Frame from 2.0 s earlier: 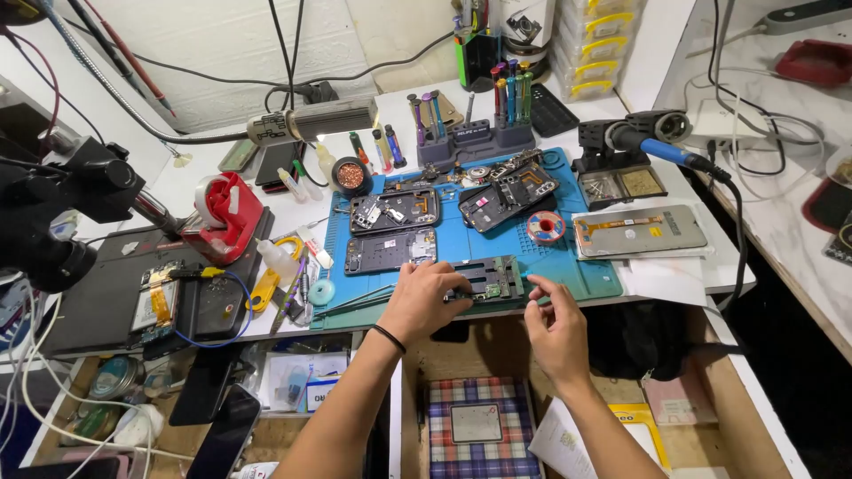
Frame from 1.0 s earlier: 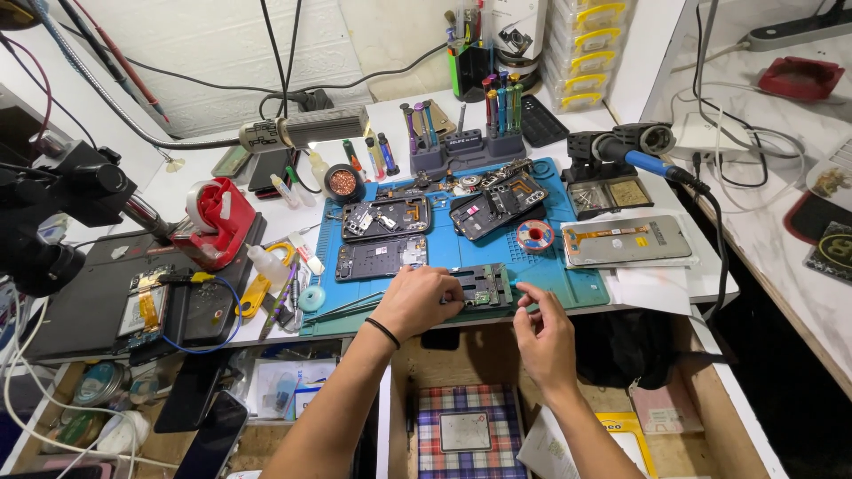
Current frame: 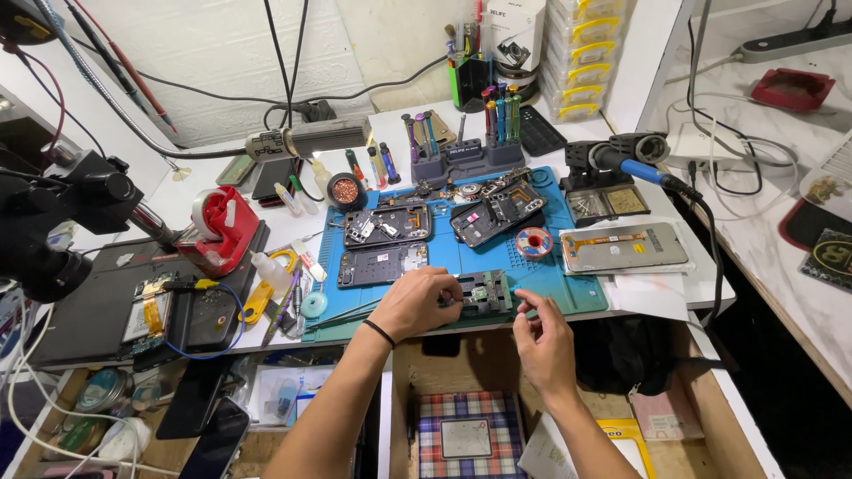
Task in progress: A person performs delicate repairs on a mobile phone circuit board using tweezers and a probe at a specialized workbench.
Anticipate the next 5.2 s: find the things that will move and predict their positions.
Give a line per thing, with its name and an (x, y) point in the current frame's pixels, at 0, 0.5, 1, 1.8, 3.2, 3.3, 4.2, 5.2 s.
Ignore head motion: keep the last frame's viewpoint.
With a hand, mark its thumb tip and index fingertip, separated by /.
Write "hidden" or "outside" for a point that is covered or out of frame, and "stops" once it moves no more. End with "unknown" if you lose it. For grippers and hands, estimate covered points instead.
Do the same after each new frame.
small green circuit board: (471, 297) (464, 352) (468, 340) (461, 346) stops
left hand: (455, 303)/(454, 306) (446, 356)/(446, 358) (444, 344)/(457, 349) (445, 344)/(452, 353) (446, 345)/(455, 352) (446, 344)/(454, 352) (445, 342)/(452, 351) (447, 347)/(450, 342)
right hand: (520, 316)/(514, 294) (476, 344)/(487, 371) (487, 330)/(487, 357) (478, 337)/(473, 364) stops

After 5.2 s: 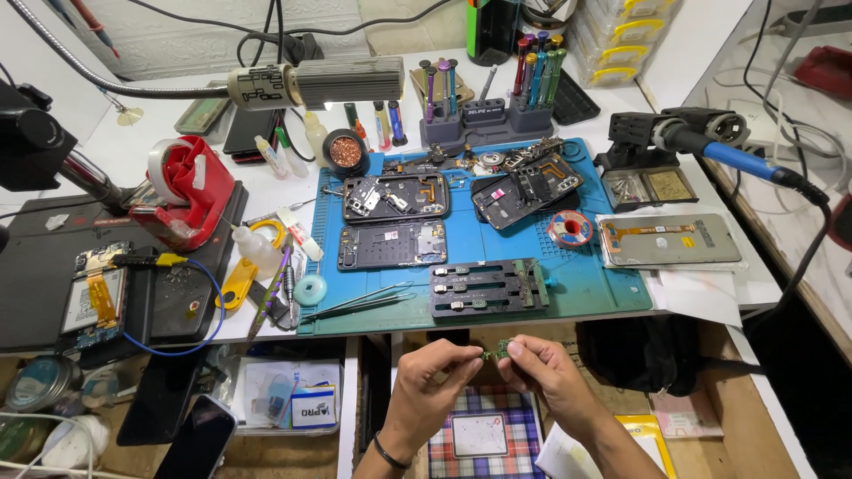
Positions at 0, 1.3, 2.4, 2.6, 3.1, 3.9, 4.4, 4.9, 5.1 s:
small green circuit board: (494, 353) (481, 352) (474, 337) (495, 323) (505, 307) stops
left hand: (481, 363)/(485, 357) (466, 366)/(466, 355) (460, 353)/(459, 344) (484, 331)/(480, 327) (490, 314)/(489, 310) (489, 318)/(490, 309) (467, 313)/(471, 293) (489, 316)/(489, 307) (488, 315)/(487, 307)
right hand: (509, 344)/(509, 377) (552, 301)/(550, 279) (551, 292)/(546, 276) (554, 291)/(553, 285) (549, 292)/(546, 275) stops

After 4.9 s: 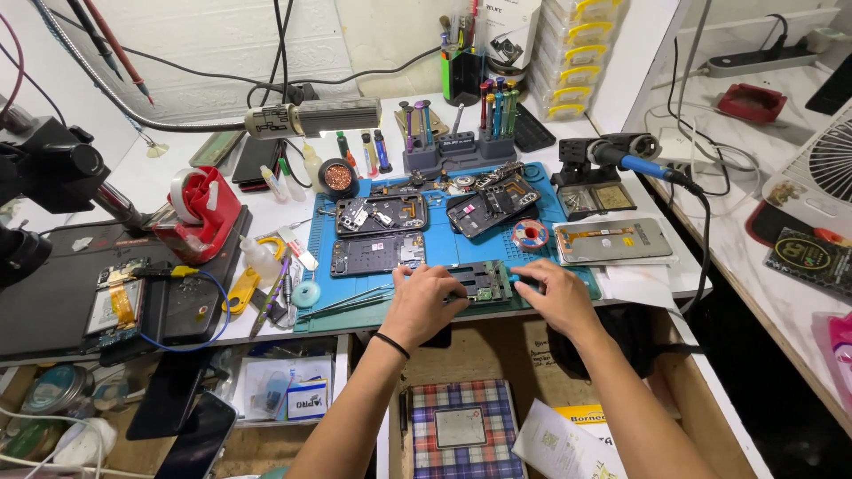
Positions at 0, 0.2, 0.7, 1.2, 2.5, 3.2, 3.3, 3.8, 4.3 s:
small green circuit board: (478, 295) (476, 296) (479, 295) (483, 295) (485, 318) stops
left hand: (463, 305)/(463, 298) (462, 305)/(461, 298) (474, 312)/(470, 290) (484, 309)/(482, 293) (475, 322)/(470, 320) stops
right hand: (517, 286)/(513, 272) (518, 285)/(513, 273) (518, 285)/(512, 274) (517, 285)/(511, 274) (507, 315)/(508, 330) stops

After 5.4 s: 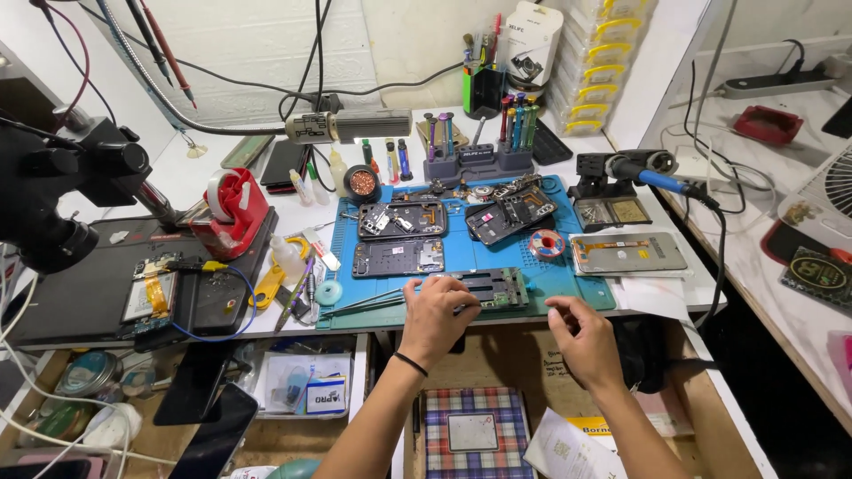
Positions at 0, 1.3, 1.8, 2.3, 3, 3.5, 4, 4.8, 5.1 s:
left hand: (477, 309)/(476, 307) (477, 307)/(478, 306) (478, 306)/(478, 305) (477, 307)/(477, 304) (477, 309)/(477, 304) (478, 310)/(478, 303) (453, 317)/(459, 294) (477, 304)/(477, 298) (480, 302)/(480, 298)
right hand: (551, 315)/(545, 306) (532, 294)/(528, 284) (531, 296)/(530, 286) (535, 289)/(528, 284) (518, 295)/(516, 280) (504, 302)/(498, 291) stops

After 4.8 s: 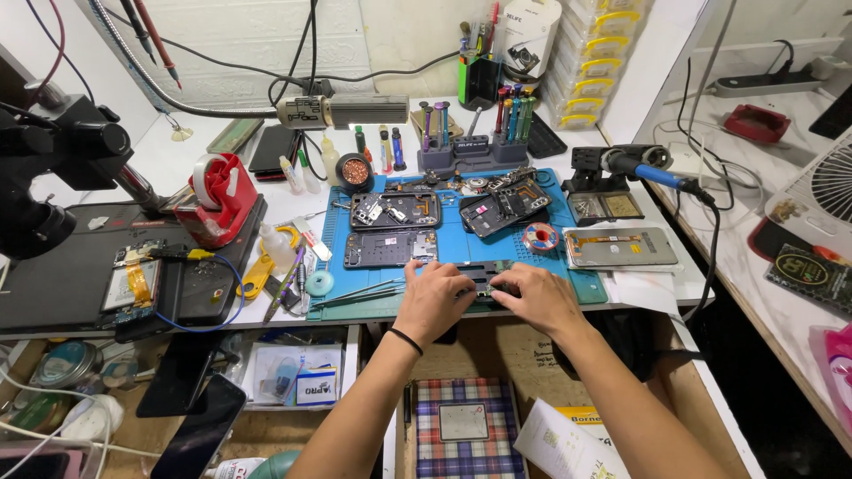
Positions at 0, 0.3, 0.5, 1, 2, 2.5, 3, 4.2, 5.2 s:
right hand: (495, 294)/(491, 286) (495, 293)/(492, 287) (495, 293)/(492, 287) (494, 294)/(490, 287) (530, 282)/(521, 277) stops

